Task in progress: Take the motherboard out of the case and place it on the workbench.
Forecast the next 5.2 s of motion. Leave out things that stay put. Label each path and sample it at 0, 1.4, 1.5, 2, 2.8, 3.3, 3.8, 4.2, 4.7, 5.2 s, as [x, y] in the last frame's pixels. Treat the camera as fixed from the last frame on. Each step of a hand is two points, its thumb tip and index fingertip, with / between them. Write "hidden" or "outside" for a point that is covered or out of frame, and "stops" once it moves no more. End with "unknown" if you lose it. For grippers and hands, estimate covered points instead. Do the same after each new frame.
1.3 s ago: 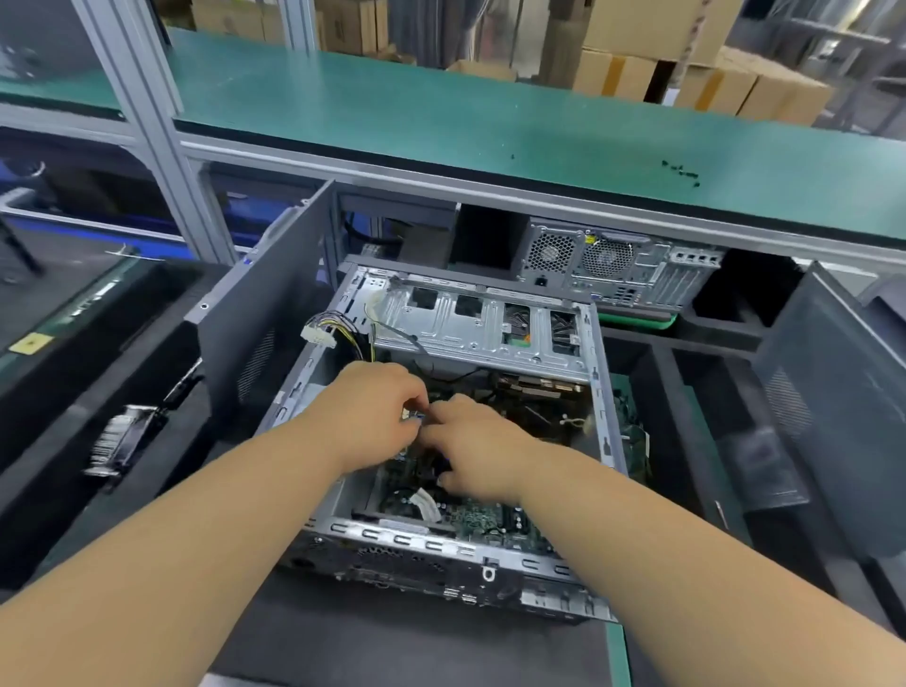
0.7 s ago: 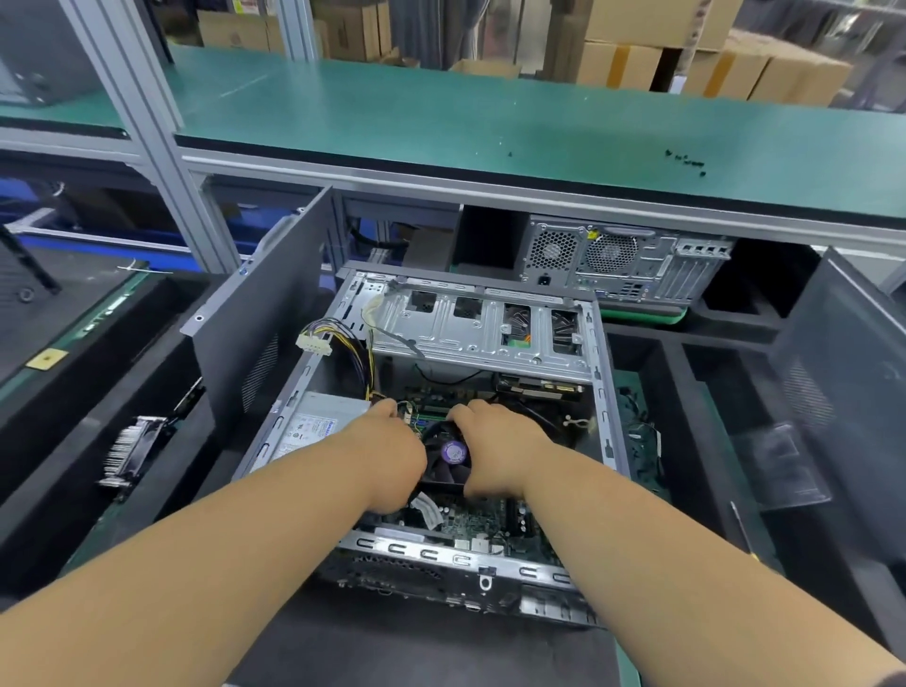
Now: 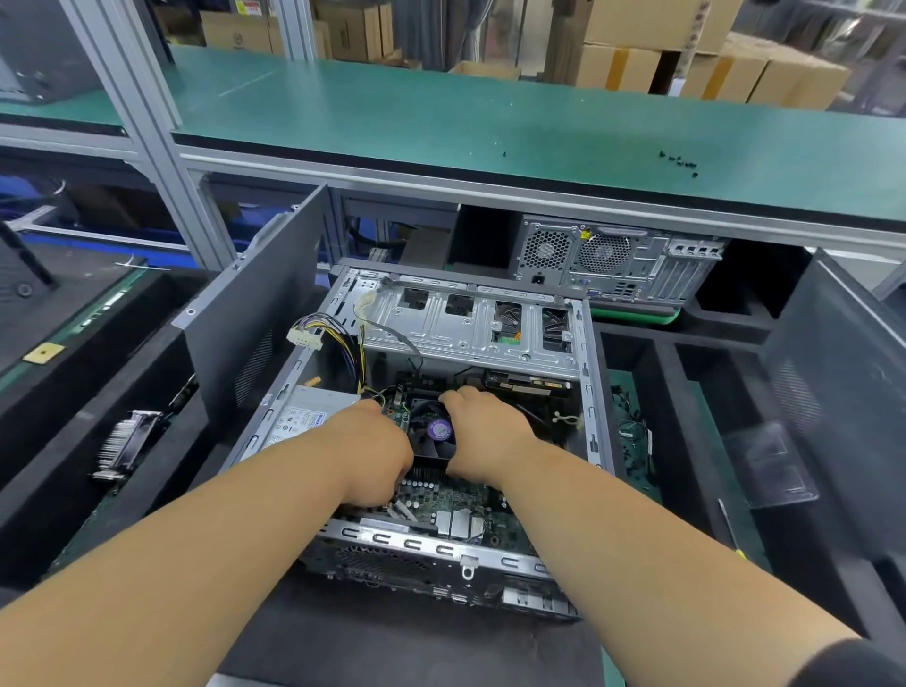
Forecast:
green motherboard with CPU fan: [446, 479] [439, 483] [437, 479] [458, 497] [449, 482] [452, 470] [447, 460] [446, 447] [444, 449] [442, 441]
left hand: [387, 465]/[387, 475] [411, 466]/[392, 485] [415, 480]/[409, 491] [421, 506]/[420, 530] [418, 487]/[412, 498] [396, 494]/[396, 476] [390, 491]/[391, 473] [387, 483]/[385, 468] [380, 482]/[376, 468] [380, 462]/[379, 448]
right hand: [448, 463]/[444, 400] [479, 525]/[470, 521] [471, 533]/[462, 538] [448, 472]/[430, 468] [431, 458]/[438, 386] [437, 420]/[447, 376] [445, 413]/[455, 381] [464, 517]/[470, 454] [483, 502]/[465, 462] [491, 513]/[465, 419]

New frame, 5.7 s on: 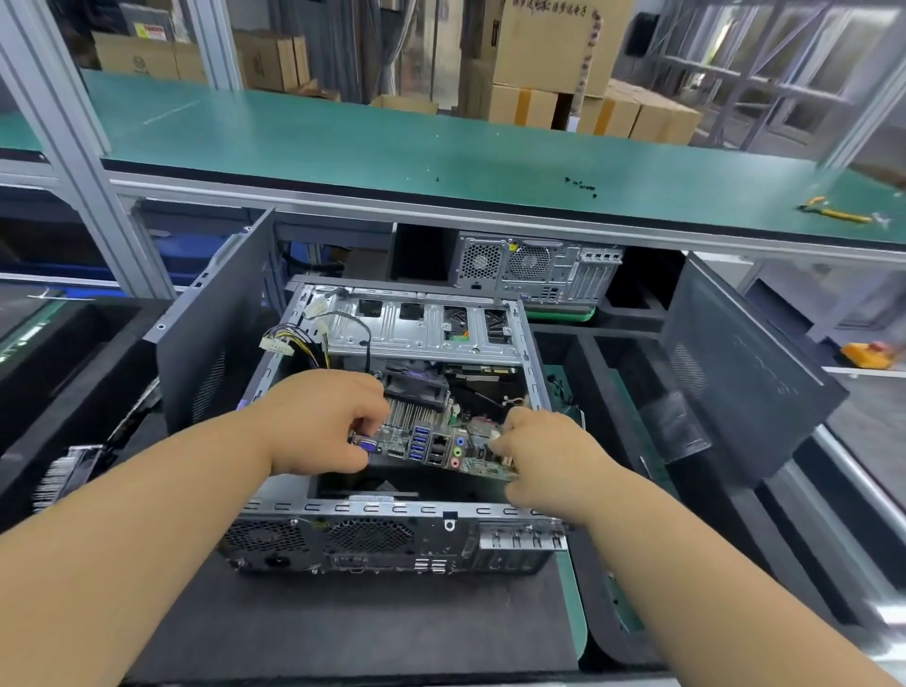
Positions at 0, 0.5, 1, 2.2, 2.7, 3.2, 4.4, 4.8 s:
green motherboard with CPU fan: [432, 428] [437, 429] [434, 423] [419, 418] [442, 374] [469, 266] [716, 509] [690, 539]
left hand: [357, 453]/[356, 437] [353, 447]/[348, 430] [344, 438]/[342, 426] [353, 410]/[330, 365] [346, 283]/[323, 222] [296, 101]/[319, 93] [599, 349]/[594, 363] [598, 367]/[596, 375]
right hand: [515, 475]/[500, 455] [511, 477]/[497, 472] [479, 442]/[494, 448] [398, 382]/[409, 399] unknown

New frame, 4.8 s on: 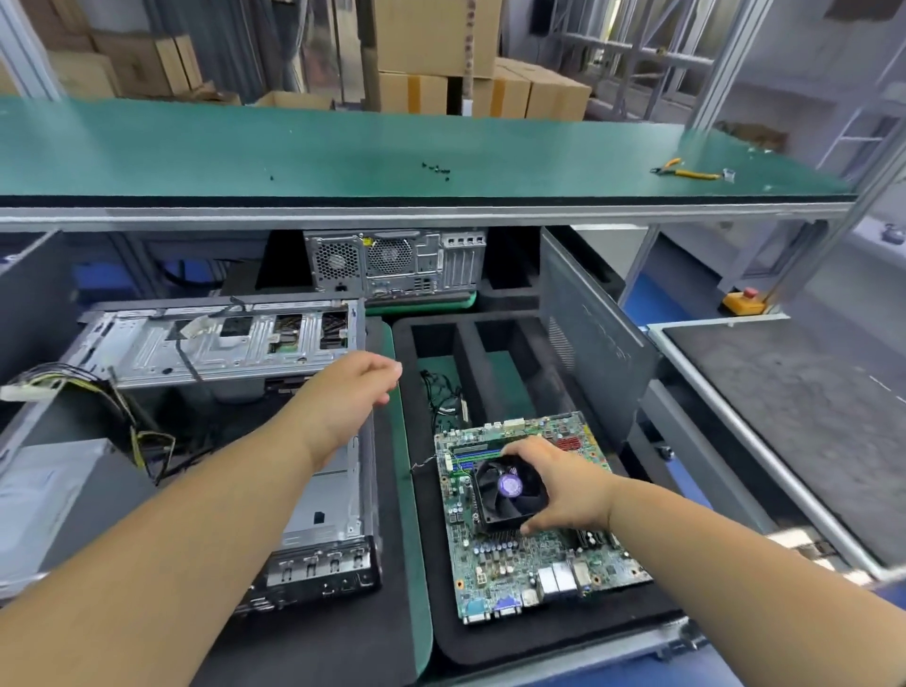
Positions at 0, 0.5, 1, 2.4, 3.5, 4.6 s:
green motherboard with CPU fan: [535, 521] [527, 519] [481, 521] stops
open metal computer case: [191, 453] [191, 453] [191, 453] [188, 489] [52, 569] [138, 511]
left hand: [395, 364]/[402, 372] [380, 374]/[392, 377] [267, 392]/[272, 384] [67, 454]/[7, 415] outside [48, 512]/outside
right hand: [517, 535]/[502, 449] [519, 542]/[492, 451] [395, 421]/[376, 352] [352, 505]/[341, 471] outside/[178, 644] [277, 457]/[342, 388]

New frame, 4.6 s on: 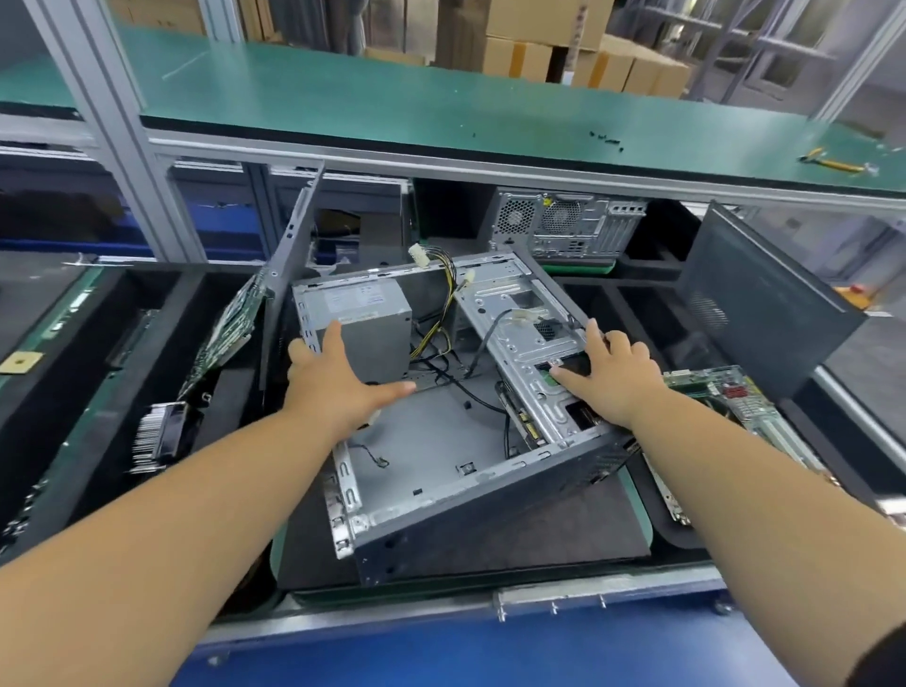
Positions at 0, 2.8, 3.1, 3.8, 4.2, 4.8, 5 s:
open metal computer case: [453, 397] [501, 271] [499, 230] [500, 246] [499, 254] [472, 234] [454, 221]
left hand: [415, 385]/[336, 317] [412, 270]/[373, 253] [400, 214]/[362, 160] [380, 239]/[352, 171] [386, 278]/[356, 233] [377, 287]/[350, 292] [370, 275]/[354, 277]
right hand: [553, 368]/[592, 320] [544, 194]/[552, 204] [578, 218]/[577, 215] [591, 279]/[600, 282] [580, 307]/[590, 309] [573, 320]/[584, 304] [555, 290]/[572, 285]

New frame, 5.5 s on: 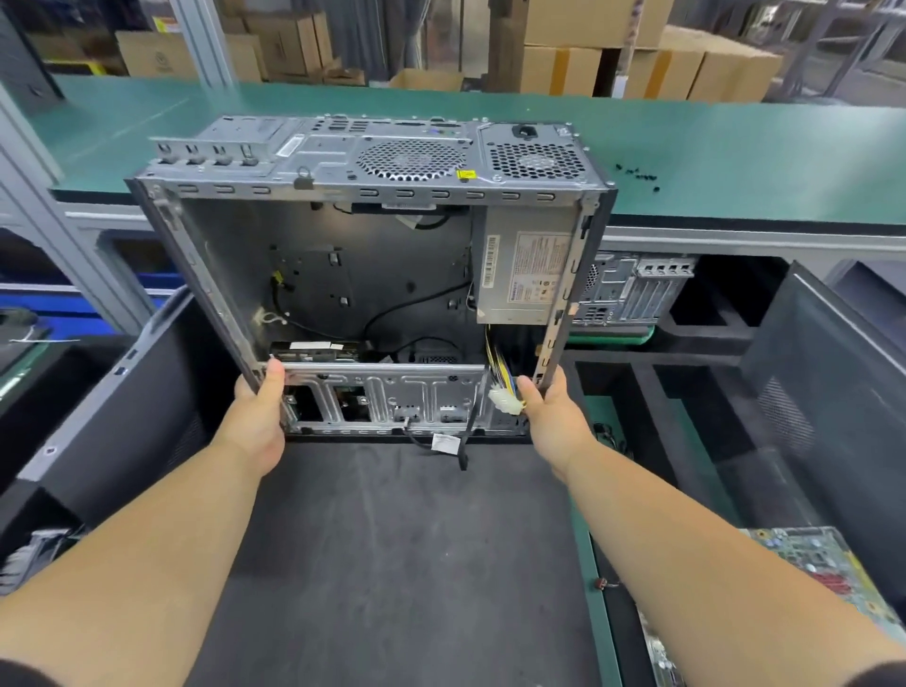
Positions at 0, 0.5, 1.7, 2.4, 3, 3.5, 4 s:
green motherboard with CPU fan: [793, 574] [793, 574] [773, 679] [779, 678] [550, 634] [337, 635] [325, 653]
left hand: [269, 358]/[251, 367] [363, 451]/[361, 447] [659, 620]/[622, 601] [658, 600]/[629, 601] [435, 548]/[417, 550] [255, 549]/[253, 556] [259, 569]/[255, 568]
right hand: [524, 376]/[548, 361] [583, 456]/[591, 438] outside outside [674, 574]/[662, 594] [451, 580]/[475, 592] [434, 585]/[470, 628]

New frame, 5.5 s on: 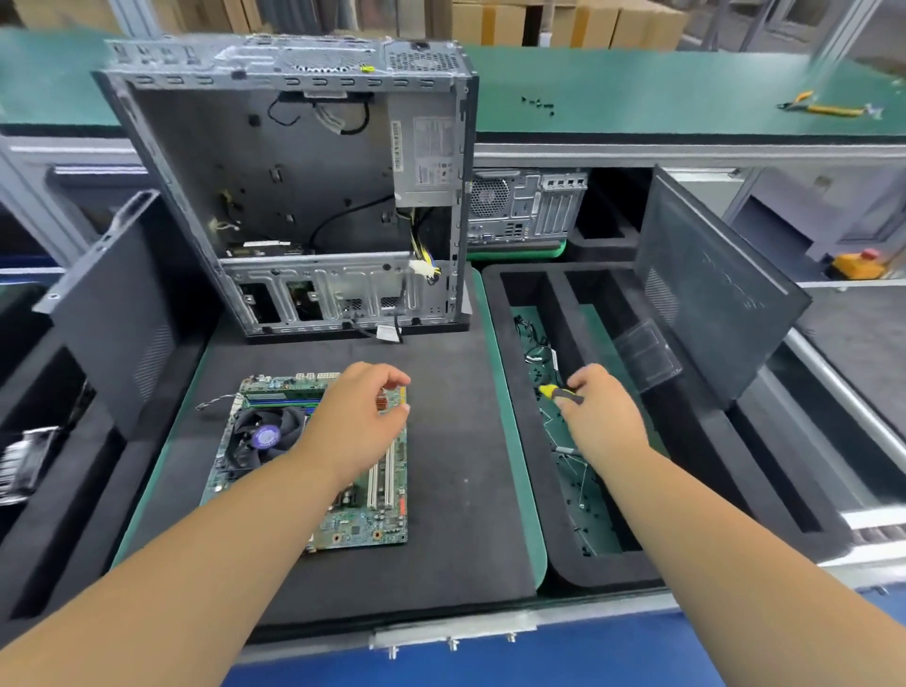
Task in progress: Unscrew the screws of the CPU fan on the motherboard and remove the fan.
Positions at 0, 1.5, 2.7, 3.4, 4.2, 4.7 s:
green motherboard with CPU fan: [319, 465] [298, 462] stops
yellow and black screwdriver: [556, 392] [265, 353] [264, 343] [266, 344] [269, 344] [254, 348]
left hand: [402, 406]/[410, 383] [320, 466]/[310, 400] [320, 461]/[321, 394] [321, 459]/[325, 392] [321, 462]/[325, 396] [319, 462]/[320, 403]
right hand: [562, 393]/[571, 387] [292, 362]/[274, 345] [280, 319]/[279, 339] [291, 315]/[289, 333] [315, 307]/[292, 331] [279, 311]/[278, 337]

